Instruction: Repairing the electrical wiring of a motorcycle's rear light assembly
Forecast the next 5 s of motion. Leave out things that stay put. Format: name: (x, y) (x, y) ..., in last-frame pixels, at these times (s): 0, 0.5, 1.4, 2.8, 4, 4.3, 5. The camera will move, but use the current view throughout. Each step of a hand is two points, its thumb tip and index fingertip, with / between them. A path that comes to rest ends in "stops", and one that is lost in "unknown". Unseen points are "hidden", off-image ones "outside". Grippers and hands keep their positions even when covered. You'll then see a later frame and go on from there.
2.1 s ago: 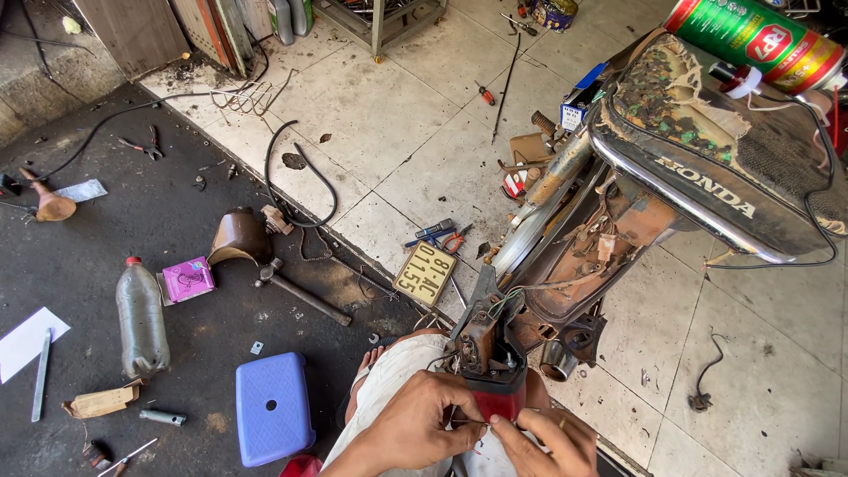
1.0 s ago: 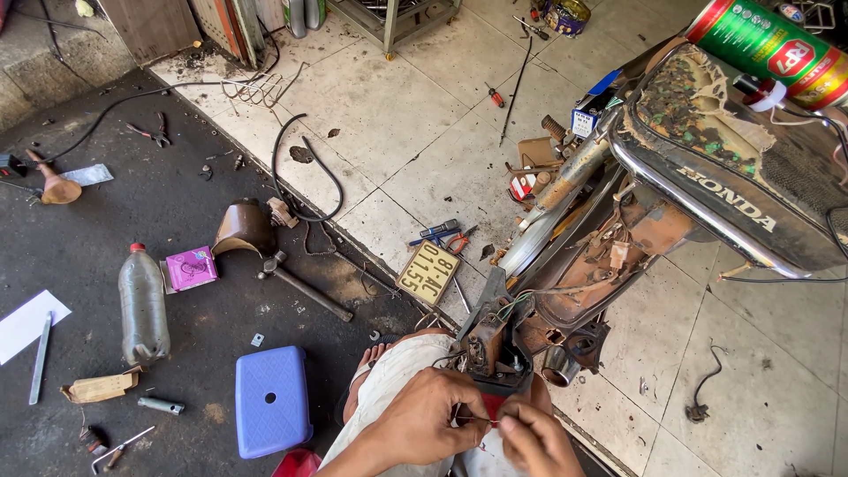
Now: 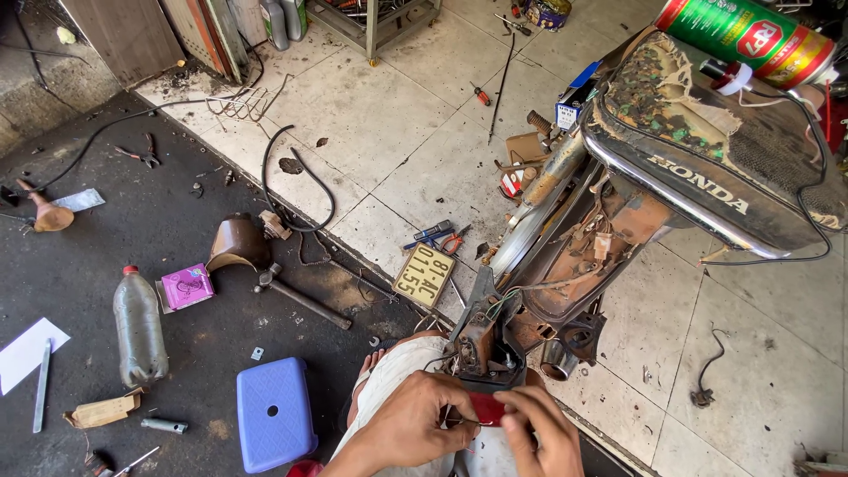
thin pink-white electrical wire: (474, 423) (475, 423) (480, 423) (533, 274) (552, 287) (546, 289) (562, 301)
left hand: (468, 436)/(468, 429) (468, 435)/(467, 430) (464, 437)/(465, 432) (555, 262)/(550, 265) (561, 276)/(565, 281) (560, 271)/(562, 277) (557, 282)/(567, 285)
right hand: (506, 419)/(499, 401) (484, 429)/(492, 430) (492, 418)/(500, 428) (602, 281)/(606, 272) (586, 296)/(585, 280) (570, 313)/(568, 298) (596, 281)/(594, 265)

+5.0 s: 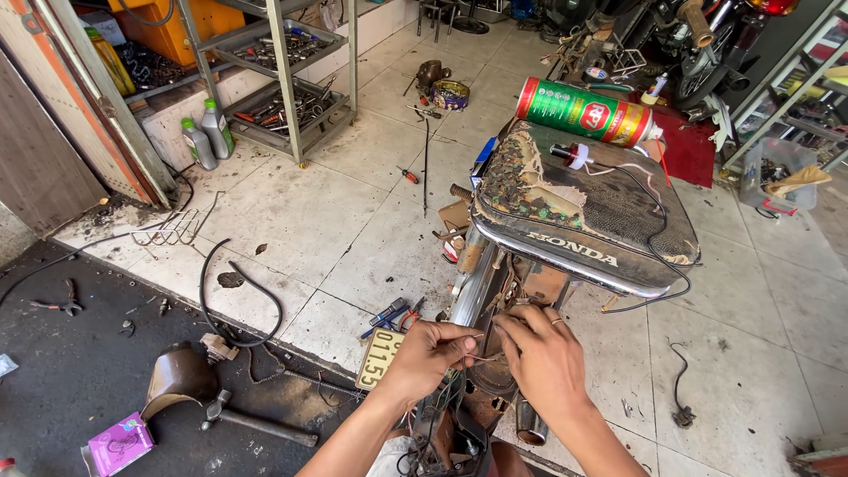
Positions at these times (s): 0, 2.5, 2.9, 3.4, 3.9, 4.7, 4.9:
thin pink-white electrical wire: (482, 359) hidden hidden (467, 333) (473, 337) stops

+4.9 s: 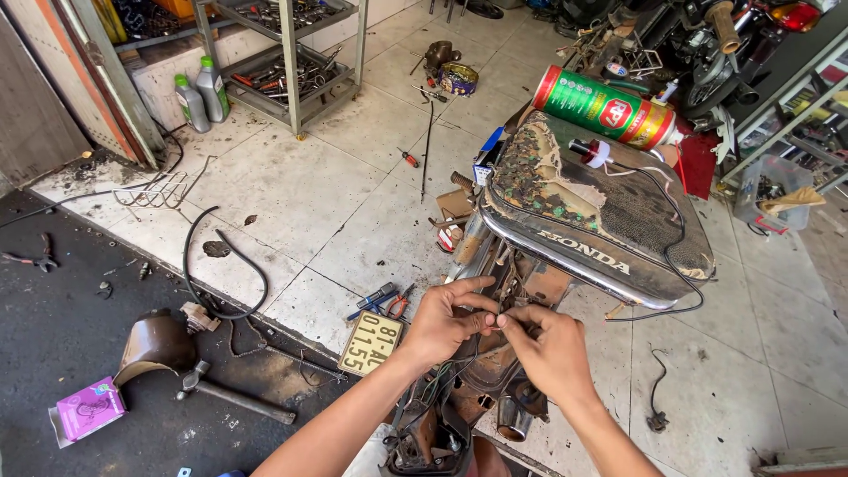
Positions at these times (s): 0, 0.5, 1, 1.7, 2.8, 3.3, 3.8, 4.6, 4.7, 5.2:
right hand: (506, 325)/(506, 322) (529, 319)/(515, 303) (528, 327)/(512, 308) (524, 318)/(517, 302) (523, 321)/(512, 306) (514, 325)/(514, 314) (521, 326)/(516, 306) (520, 308)/(525, 318) (521, 319)/(515, 305) (518, 322)/(518, 312)

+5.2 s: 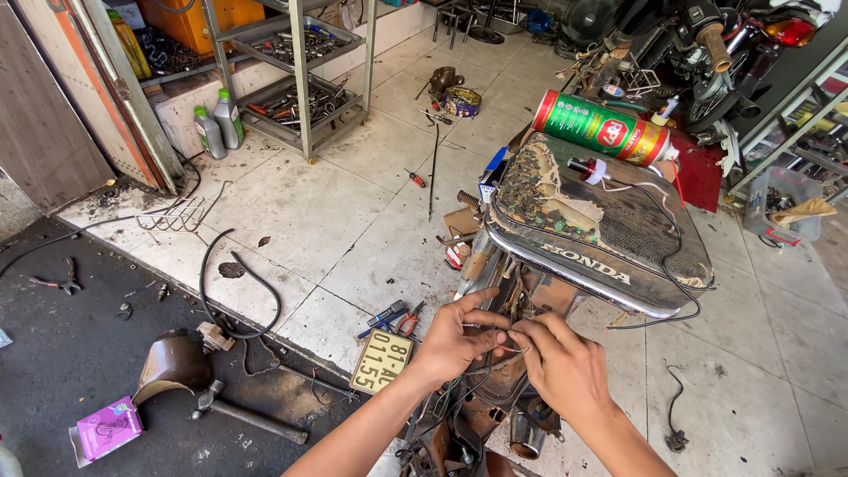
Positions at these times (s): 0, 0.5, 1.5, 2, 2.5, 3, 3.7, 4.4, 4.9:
thin pink-white electrical wire: (507, 343) (497, 340) (484, 341) (485, 336) (488, 329) (489, 334) stops
left hand: (502, 338)/(499, 291) (484, 336)/(490, 297) (469, 330)/(474, 324) (472, 326)/(469, 317) (472, 331)/(478, 318) (475, 333)/(478, 326) (479, 330)/(470, 306) (471, 332)/(483, 324) (482, 324)/(481, 328)
right hand: (523, 336)/(523, 327) (514, 355)/(515, 327) (495, 338)/(493, 328) (502, 347)/(493, 332) (504, 341)/(512, 304) (500, 345)/(511, 308) (499, 348)/(507, 311) stops

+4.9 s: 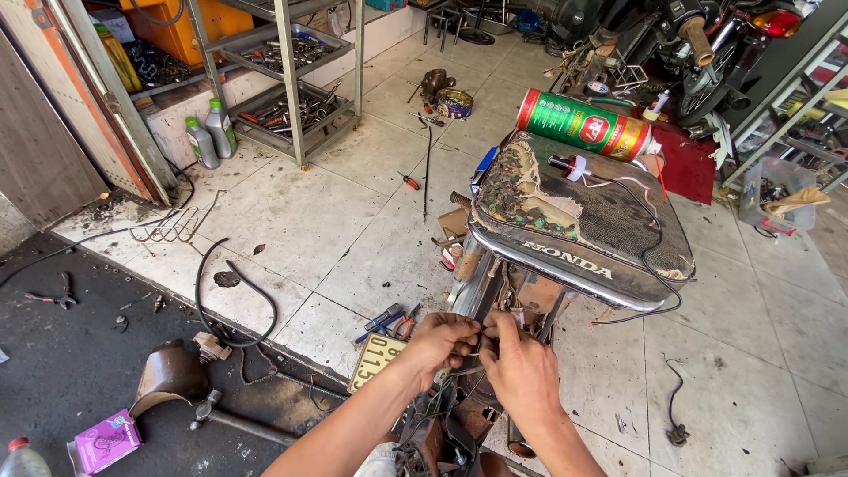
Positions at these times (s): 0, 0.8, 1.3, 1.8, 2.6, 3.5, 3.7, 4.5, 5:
thin pink-white electrical wire: (480, 339) hidden hidden hidden (449, 341) stops
left hand: (475, 327)/(474, 331) (450, 339)/(469, 330) unknown
right hand: (491, 352)/(496, 313) (459, 338)/(452, 327) unknown

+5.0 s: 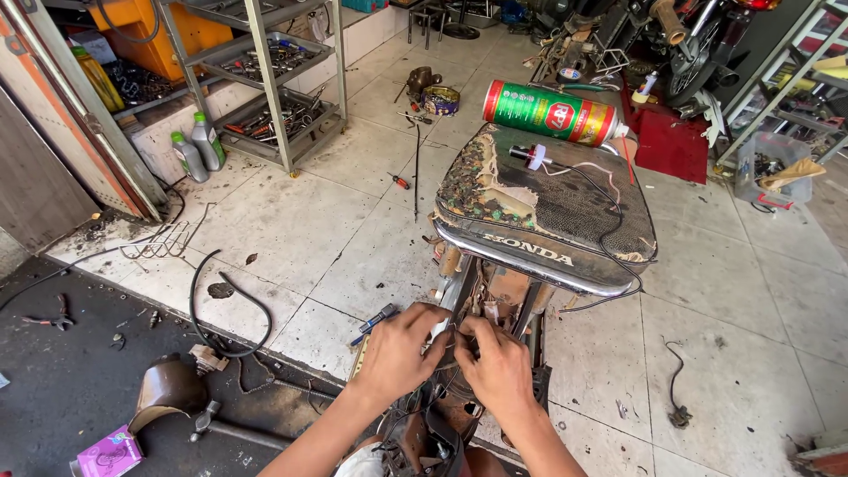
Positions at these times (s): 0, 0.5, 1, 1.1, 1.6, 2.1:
left hand: (439, 335)/(444, 315) (439, 330)/(441, 329) (441, 332)/(442, 310) (439, 334)/(445, 316) (441, 307)/(454, 325) (461, 311)/(462, 324)
right hand: (467, 343)/(468, 322) (469, 343)/(469, 323) (467, 344)/(470, 322) (468, 344)/(471, 322) (468, 341)/(474, 316) (495, 368)/(507, 348)

